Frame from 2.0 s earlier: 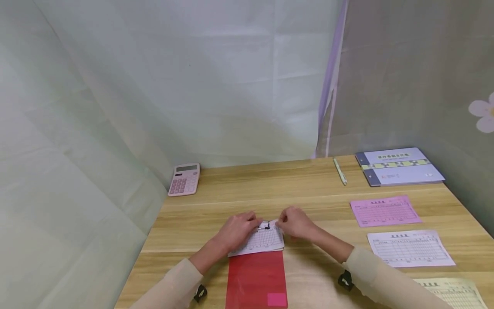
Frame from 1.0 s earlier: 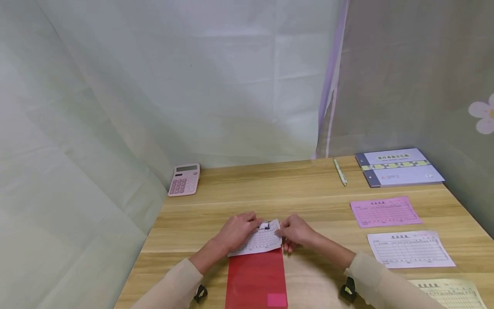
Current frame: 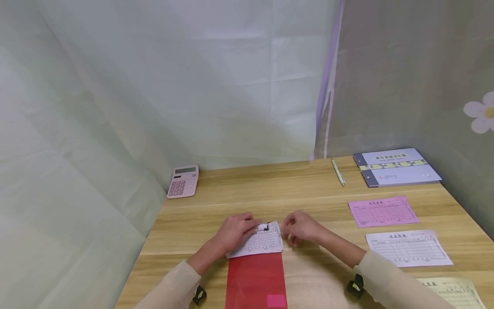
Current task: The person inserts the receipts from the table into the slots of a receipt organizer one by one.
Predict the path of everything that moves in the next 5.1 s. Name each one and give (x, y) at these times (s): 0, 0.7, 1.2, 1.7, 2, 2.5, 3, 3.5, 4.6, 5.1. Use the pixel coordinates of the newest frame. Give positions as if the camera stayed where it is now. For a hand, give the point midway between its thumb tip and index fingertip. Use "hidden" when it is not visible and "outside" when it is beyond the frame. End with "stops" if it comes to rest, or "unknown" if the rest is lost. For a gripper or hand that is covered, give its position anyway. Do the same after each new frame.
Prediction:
pink receipt: (384, 211) (384, 211) (384, 211) (383, 212) (383, 212) (383, 212) (381, 209) (355, 201) (274, 244) (269, 252)
right hand: (274, 232) (356, 185) (396, 194) (399, 198) (399, 199) (399, 200) (398, 192) (363, 180) (283, 223) (276, 231)

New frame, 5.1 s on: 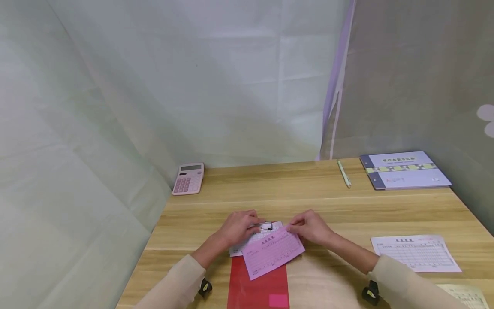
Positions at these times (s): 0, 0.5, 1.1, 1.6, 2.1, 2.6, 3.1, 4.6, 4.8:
pink receipt: (272, 251) (262, 247) (261, 245) (260, 243) (259, 243) (260, 245) (260, 245) (260, 240) (260, 240)

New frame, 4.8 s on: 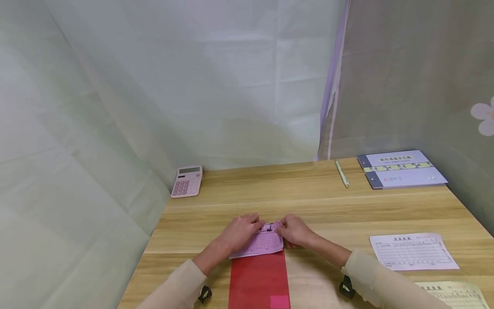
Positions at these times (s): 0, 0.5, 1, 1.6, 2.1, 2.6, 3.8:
right hand: (270, 234) (269, 234) (275, 229) (277, 226) (315, 209) (400, 211) (430, 235)

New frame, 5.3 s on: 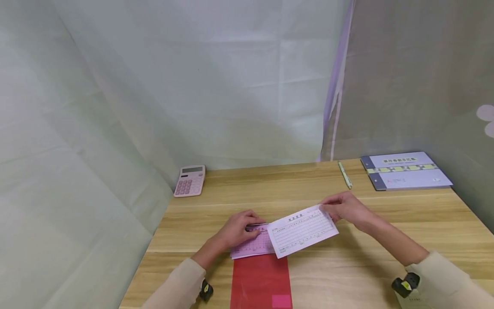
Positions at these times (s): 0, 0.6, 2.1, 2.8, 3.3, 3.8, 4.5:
white receipt: (302, 230) (284, 245) (262, 247) (262, 243) stops
right hand: (312, 210) (292, 228) (272, 229) (271, 227) (272, 225) (273, 230) (274, 233)

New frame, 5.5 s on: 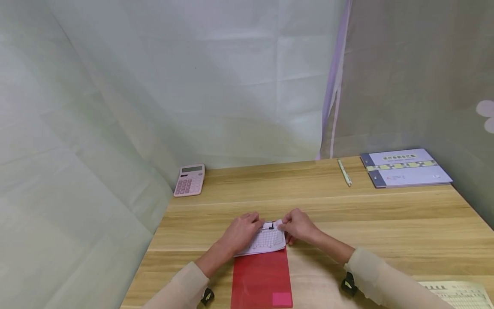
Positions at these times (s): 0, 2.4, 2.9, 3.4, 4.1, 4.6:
yellow receipt: (456, 295) hidden hidden (411, 254) (371, 229) (371, 229)

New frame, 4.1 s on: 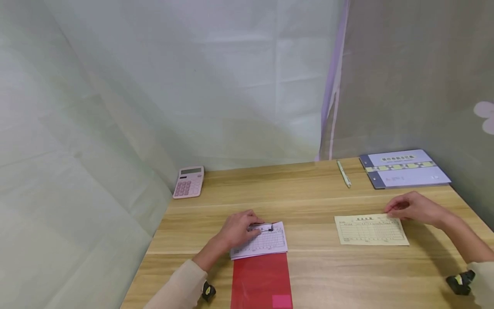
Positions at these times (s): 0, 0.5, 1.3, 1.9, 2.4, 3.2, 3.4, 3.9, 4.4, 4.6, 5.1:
yellow receipt: (370, 230) (371, 230) (349, 216) (293, 232) (281, 247) (265, 249) (262, 248) (262, 249) (262, 247) (262, 244) (262, 242)
right hand: (380, 215) (385, 216) (364, 203) (303, 215) (289, 229) (273, 229) stops

